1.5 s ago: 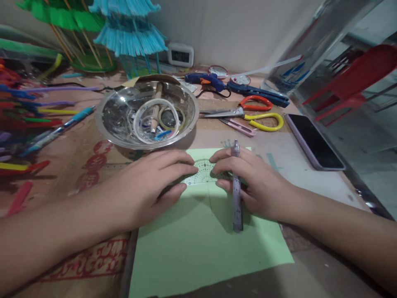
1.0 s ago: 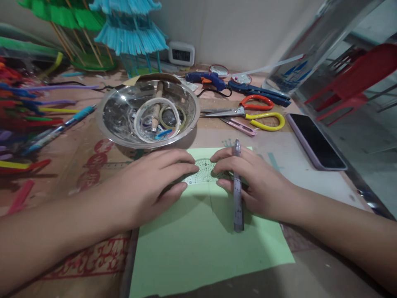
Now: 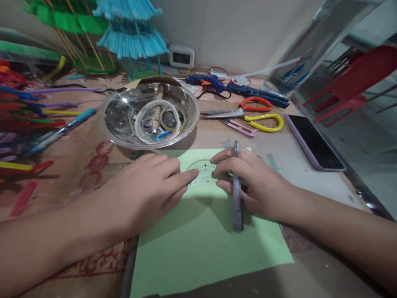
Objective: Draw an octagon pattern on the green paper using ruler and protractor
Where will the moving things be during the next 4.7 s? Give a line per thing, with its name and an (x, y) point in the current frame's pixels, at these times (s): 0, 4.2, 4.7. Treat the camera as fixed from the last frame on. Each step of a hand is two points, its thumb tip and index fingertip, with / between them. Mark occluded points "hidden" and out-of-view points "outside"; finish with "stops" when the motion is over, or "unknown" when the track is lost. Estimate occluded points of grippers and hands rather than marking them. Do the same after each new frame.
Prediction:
purple pen: (237, 186) (238, 130) (237, 129)
left hand: (180, 182)/(194, 179) (155, 220)/(189, 197) (164, 214)/(188, 191)
right hand: (220, 179)/(214, 177) (178, 149)/(202, 160) (177, 148)/(200, 161)

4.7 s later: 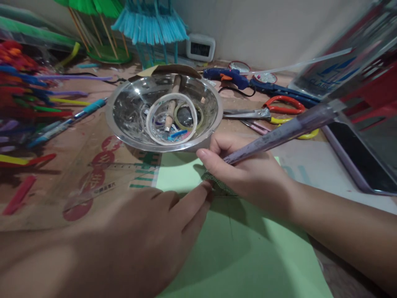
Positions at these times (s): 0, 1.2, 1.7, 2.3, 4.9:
purple pen: (279, 135) (276, 134) (275, 135) (275, 136) (282, 191)
left hand: (172, 228)/(200, 201) (173, 231)/(203, 203) (173, 226)/(203, 204) (174, 226)/(206, 201) (130, 166)/(129, 181)
right hand: (194, 152)/(222, 170) (194, 152)/(221, 168) (195, 152)/(222, 169) (193, 153)/(221, 169) (260, 161)/(267, 164)

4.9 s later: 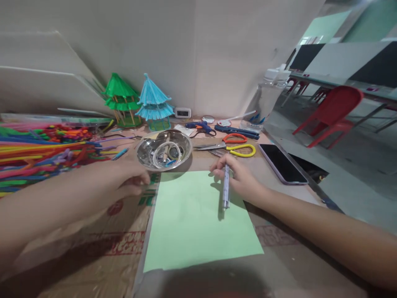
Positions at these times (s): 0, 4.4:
purple pen: (226, 185) (239, 219)
right hand: (212, 171)/(218, 172) (205, 212)/(212, 209)

